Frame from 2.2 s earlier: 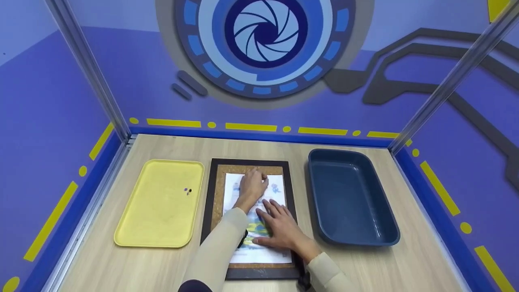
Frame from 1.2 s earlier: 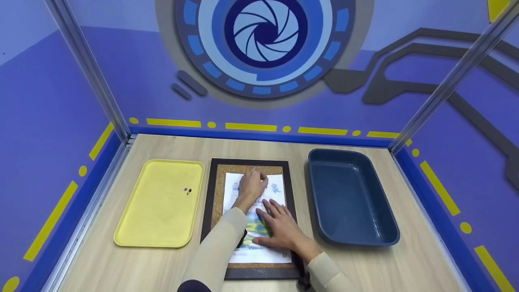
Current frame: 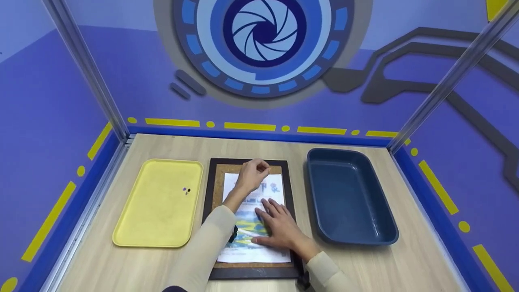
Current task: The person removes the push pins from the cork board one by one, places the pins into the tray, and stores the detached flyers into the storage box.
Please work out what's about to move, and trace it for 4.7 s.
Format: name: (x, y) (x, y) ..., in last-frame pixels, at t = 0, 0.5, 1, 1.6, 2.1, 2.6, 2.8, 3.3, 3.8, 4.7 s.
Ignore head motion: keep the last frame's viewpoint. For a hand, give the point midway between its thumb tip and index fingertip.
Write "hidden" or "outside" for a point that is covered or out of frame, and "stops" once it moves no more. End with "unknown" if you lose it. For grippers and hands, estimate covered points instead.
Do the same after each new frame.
left hand: (273, 172) (270, 174) (246, 173) (216, 176) (195, 177) (184, 187) (183, 190) (185, 193) (185, 192) (184, 189)

